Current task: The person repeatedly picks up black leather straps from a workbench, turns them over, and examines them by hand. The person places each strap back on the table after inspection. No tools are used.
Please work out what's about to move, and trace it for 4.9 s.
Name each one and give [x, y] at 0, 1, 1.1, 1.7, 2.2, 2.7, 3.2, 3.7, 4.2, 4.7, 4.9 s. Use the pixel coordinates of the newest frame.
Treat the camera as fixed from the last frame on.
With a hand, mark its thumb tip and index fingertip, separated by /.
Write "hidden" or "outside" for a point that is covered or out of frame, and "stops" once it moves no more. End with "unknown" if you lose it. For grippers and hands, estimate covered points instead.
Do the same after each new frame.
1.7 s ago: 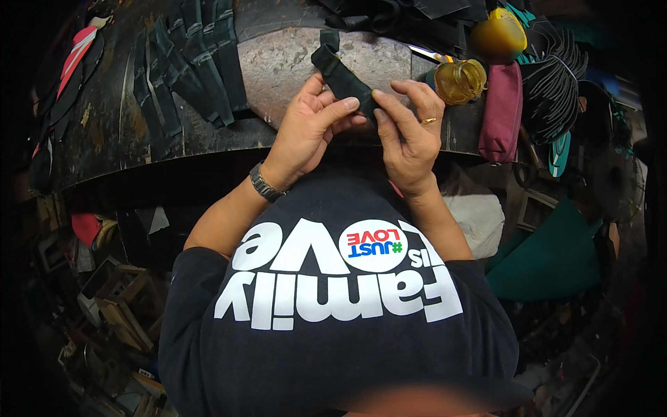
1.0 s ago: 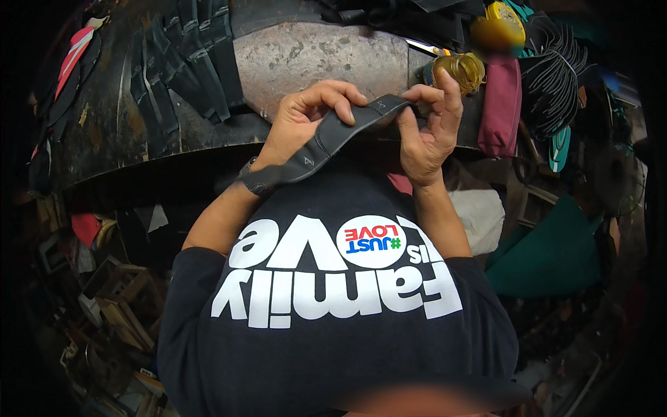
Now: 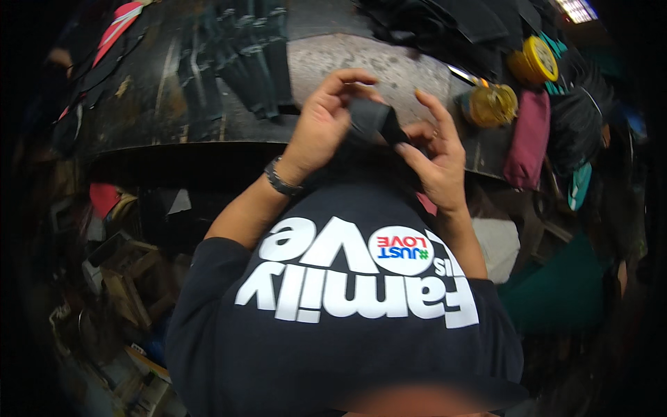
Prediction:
black leather strap: hidden hidden hidden hidden hidden [435, 29] [439, 77] [423, 109] [413, 108] [404, 112] [403, 114]
left hand: [369, 106]/[370, 80] outside outside outside [447, 33]/[432, 15] [439, 41]/[435, 36] [416, 109]/[420, 130] [412, 97]/[416, 88] [407, 111]/[409, 100] [405, 115]/[409, 99] [404, 119]/[409, 103]
right hand: [400, 151]/[417, 95] [535, 114]/[516, 106] [531, 113]/[513, 107] [517, 109]/[521, 98] [490, 145]/[502, 116] [469, 89]/[507, 65] [443, 103]/[498, 50] [457, 129]/[493, 76] [418, 116]/[452, 68] [419, 118]/[443, 70] [418, 116]/[435, 73]

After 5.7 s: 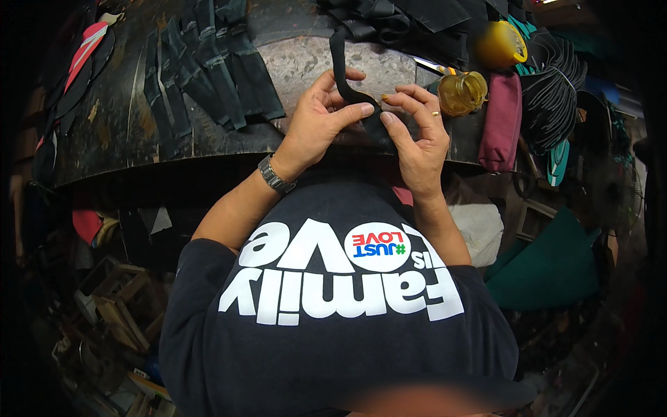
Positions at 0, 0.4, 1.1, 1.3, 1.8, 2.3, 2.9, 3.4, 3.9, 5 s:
black leather strap: [363, 100] [360, 101] [362, 108] [362, 108] [362, 110] [356, 106] [372, 112] [371, 114] [366, 116] [358, 105]
left hand: [368, 110]/[361, 76] [361, 109]/[359, 77] [350, 100]/[355, 91] [353, 102]/[355, 91] [353, 98]/[356, 91] [353, 96]/[353, 90] [322, 70]/[344, 74] [362, 119]/[362, 98] [362, 125]/[361, 90] [359, 115]/[354, 71]
right hand: [385, 118]/[387, 100] [384, 118]/[376, 105] [393, 117]/[394, 97] [374, 121]/[377, 105] [371, 122]/[376, 104] [359, 136]/[366, 112] [383, 135]/[406, 79] [383, 133]/[402, 77] [384, 121]/[395, 74] [378, 122]/[387, 103]

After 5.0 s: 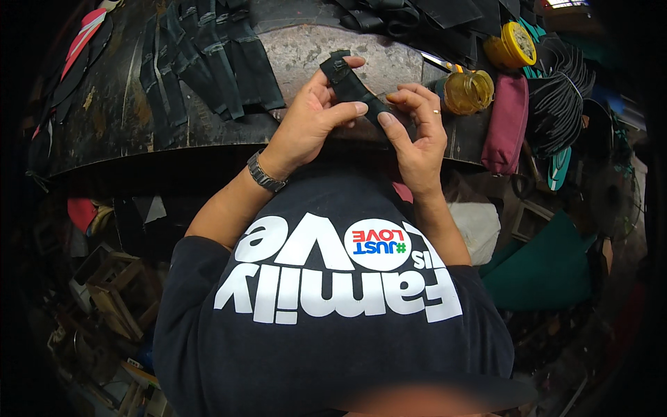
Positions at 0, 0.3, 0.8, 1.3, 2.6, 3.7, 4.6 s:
black leather strap: [363, 98] [357, 96] [353, 90] [346, 87] hidden [250, 36] [250, 36]
black leather strap: hidden hidden hidden hidden hidden [376, 51] [368, 103]
left hand: [363, 109]/[359, 63] [364, 110]/[360, 64] [364, 107]/[360, 66] [355, 98]/[357, 65] [339, 30]/[330, 15] [358, 87]/[358, 80] [363, 76]/[362, 68]
right hand: [382, 117]/[393, 98] [377, 113]/[383, 96] [384, 113]/[379, 95] [385, 116]/[370, 102] [491, 106]/[483, 96] [390, 78]/[429, 34] [414, 103]/[435, 49]

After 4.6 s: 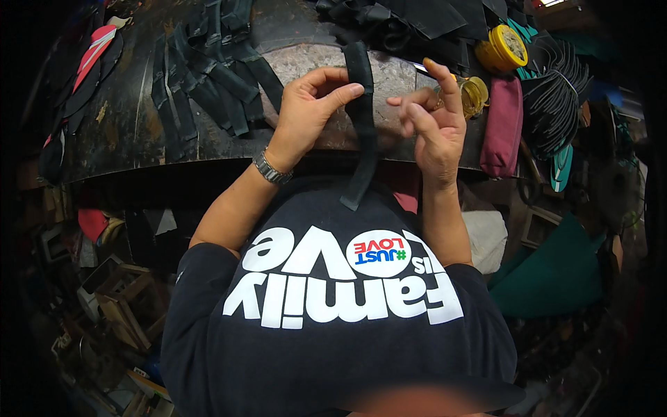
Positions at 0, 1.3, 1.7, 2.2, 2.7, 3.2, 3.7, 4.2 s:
left hand: [357, 90]/[357, 82] [356, 120]/[357, 94] [346, 106]/[342, 81] [345, 107]/[341, 81] [330, 99]/[332, 81] [316, 83]/[325, 68] [352, 116]/[361, 108] [366, 128]/[369, 119]
right hand: [406, 112]/[423, 58] [374, 111]/[382, 72] [380, 120]/[386, 97] [364, 122]/[361, 101] [375, 121]/[353, 105] [376, 138]/[407, 77] [393, 134]/[424, 74] [476, 98]/[477, 92]

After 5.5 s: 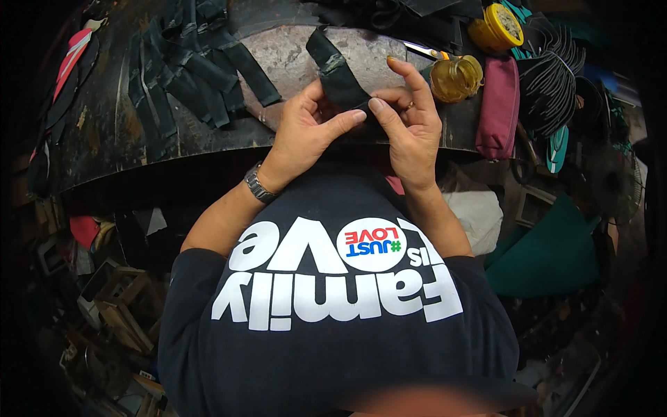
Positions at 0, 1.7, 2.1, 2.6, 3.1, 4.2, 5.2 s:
black leather strap: [353, 98] [342, 93] [337, 93] [221, 45] hidden hidden [192, 58]
black leather strap: hidden hidden hidden hidden hidden outside [361, 81]
left hand: [360, 117]/[356, 88] [338, 101]/[339, 72] [325, 95]/[333, 70] [209, 61]/[202, 27] [240, 51]/[236, 32] outside [333, 118]/[353, 109]
right hand: [372, 105]/[394, 61] [367, 108]/[366, 92] [365, 114]/[346, 102] [371, 127]/[395, 58] [505, 86]/[483, 78] [466, 119]/[475, 91] [369, 99]/[399, 43]

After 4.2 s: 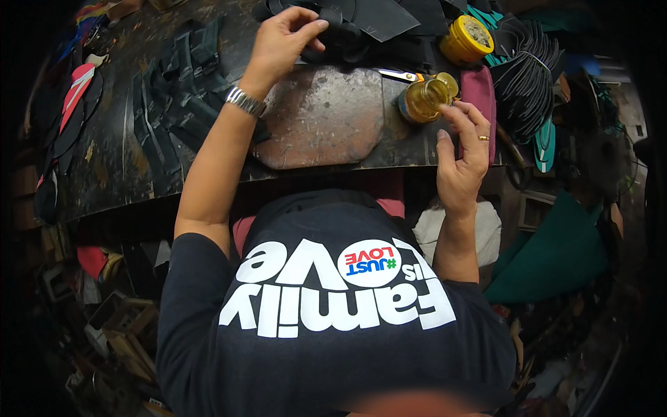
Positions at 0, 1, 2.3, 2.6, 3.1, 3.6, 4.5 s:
black leather strap: [336, 29] [340, 113] [329, 136] [329, 137] [332, 142] [326, 137] [319, 122]
left hand: [323, 25]/[320, 19] [319, 149]/[335, 139] [328, 120]/[326, 113] [326, 125]/[326, 109] [331, 132]/[328, 110] [323, 124]/[319, 101] [304, 114]/[315, 105]
right hand: [442, 134]/[445, 106] [348, 129]/[370, 73] [365, 126]/[394, 72] [343, 138]/[374, 74] [343, 127]/[361, 81] [337, 145]/[341, 116] [341, 146]/[321, 128]

